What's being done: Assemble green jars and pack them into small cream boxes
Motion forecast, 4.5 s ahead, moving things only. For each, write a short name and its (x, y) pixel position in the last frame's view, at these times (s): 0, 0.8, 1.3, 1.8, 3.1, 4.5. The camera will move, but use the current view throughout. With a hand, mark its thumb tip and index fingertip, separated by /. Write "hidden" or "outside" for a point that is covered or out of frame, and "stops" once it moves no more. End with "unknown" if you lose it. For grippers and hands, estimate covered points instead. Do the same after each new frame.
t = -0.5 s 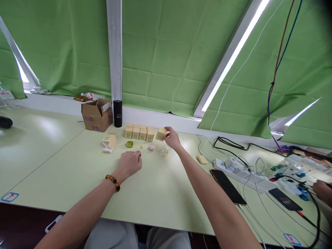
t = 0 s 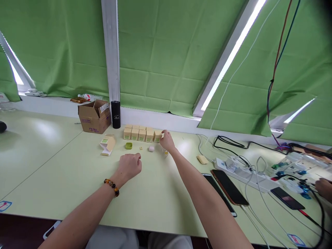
green jar lid: (128, 145) (128, 145) (128, 145) (128, 145) (145, 158) (133, 147)
left hand: (137, 160)/(139, 160) (138, 161)/(140, 161) (136, 159)/(137, 160) (127, 149)/(124, 142) (142, 157)/(143, 164) (136, 152)/(132, 143)
right hand: (162, 139)/(161, 133) (160, 141)/(157, 138) (146, 164)/(145, 163) (144, 166)/(143, 165) (146, 164)/(148, 155) (150, 156)/(147, 154)

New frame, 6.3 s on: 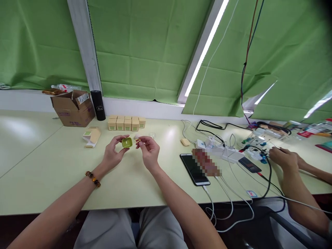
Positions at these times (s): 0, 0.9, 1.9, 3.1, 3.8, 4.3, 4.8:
small gold pin: (137, 141) (130, 145) hidden hidden hidden (126, 145) (125, 145)
left hand: (129, 147)/(126, 138) (130, 150)/(130, 141) (129, 150)/(131, 142) (131, 149)/(131, 139) (126, 145)/(126, 146) stops
right hand: (139, 141)/(139, 139) (135, 146)/(131, 145) (133, 146)/(130, 148) (135, 149)/(133, 137) (132, 149)/(132, 140) stops

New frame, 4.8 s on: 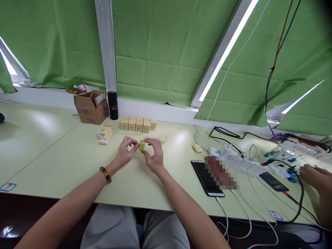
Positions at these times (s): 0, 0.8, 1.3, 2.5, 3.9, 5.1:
green jar lid: (142, 146) (142, 144) (142, 145) (142, 145) (140, 144) (132, 143)
left hand: (138, 144)/(138, 146) (135, 142)/(135, 144) (140, 149)/(142, 140) (138, 148)/(141, 140) (137, 143)/(137, 145) (137, 142)/(137, 140)
right hand: (144, 149)/(144, 141) (145, 149)/(145, 140) (145, 150)/(144, 141) (145, 150)/(140, 145) (142, 152)/(144, 139) (150, 142)/(149, 141)

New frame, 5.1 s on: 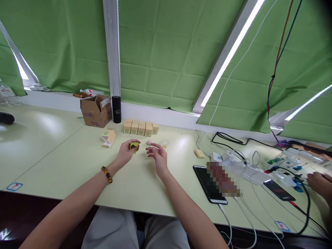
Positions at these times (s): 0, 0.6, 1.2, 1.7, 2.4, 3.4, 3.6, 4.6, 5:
green jar lid: (134, 146) (133, 146) (136, 142) (139, 144) (140, 147) (142, 146) (142, 146) (140, 147) (140, 147)
small white cap insert: (149, 142) (150, 142) (150, 140) (147, 147) (146, 148) (147, 148) (146, 148) (143, 150) (142, 149)
left hand: (139, 146)/(140, 143) (133, 145)/(137, 140) (134, 140)/(136, 136) (139, 143)/(142, 140) (143, 148)/(142, 141) (144, 151)/(144, 140) (143, 151)/(143, 141) (144, 149)/(148, 147) (145, 148)/(147, 145)
right hand: (153, 146)/(151, 144) (155, 147)/(152, 140) (149, 143)/(151, 139) (146, 148)/(148, 144) (145, 149)/(144, 146) (145, 147)/(143, 145) (145, 148)/(143, 147) (146, 153)/(142, 146) (146, 152)/(142, 145)

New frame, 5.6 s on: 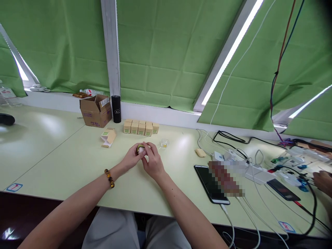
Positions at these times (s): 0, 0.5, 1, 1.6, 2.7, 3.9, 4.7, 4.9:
green jar lid: (140, 148) (140, 148) (141, 148) (143, 146) (140, 141) (138, 141) (140, 142) (141, 143)
small white cap insert: (141, 150) (141, 150) (142, 150) (146, 143) (141, 145) (139, 145) (142, 146) (142, 147)
clear jar base: (164, 144) (164, 144) (164, 144) (164, 144) (164, 145) (144, 149) stops
left hand: (147, 150)/(147, 146) (145, 148)/(147, 148) (145, 148)/(147, 149) (137, 152)/(142, 142) (138, 142)/(140, 145) (134, 141)/(138, 146) (139, 143)/(141, 144) (140, 144)/(142, 145)
right hand: (144, 154)/(143, 142) (144, 153)/(142, 144) (144, 153)/(142, 144) (146, 148)/(149, 141) (163, 149)/(164, 142) (142, 151)/(150, 142) stops

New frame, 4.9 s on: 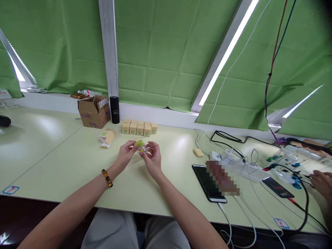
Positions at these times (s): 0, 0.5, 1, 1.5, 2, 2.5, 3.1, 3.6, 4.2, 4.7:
green jar lid: (140, 143) (142, 145) (146, 144) (145, 146) (141, 145) (144, 145) (145, 149) (144, 150) (143, 150) hidden
open cream box: (107, 139) (107, 139) (107, 139) (107, 139) (107, 139) (107, 139) (107, 139) (108, 137) (133, 133) (144, 144)
left hand: (139, 145)/(140, 145) (134, 143)/(139, 141) (139, 149)/(141, 141) (144, 155)/(143, 143) (141, 151)/(140, 144) (141, 152)/(142, 143) (133, 146)/(133, 138) (112, 137)/(103, 129) (134, 140)/(131, 128) (136, 149)/(138, 137)
right hand: (140, 151)/(148, 143) (142, 150)/(149, 143) (152, 144)/(149, 144) (149, 145)/(146, 147) (142, 151)/(147, 143) (148, 148)/(147, 146) (145, 154)/(147, 146) (147, 158)/(148, 145) (146, 151)/(147, 140) (152, 149)/(150, 141)

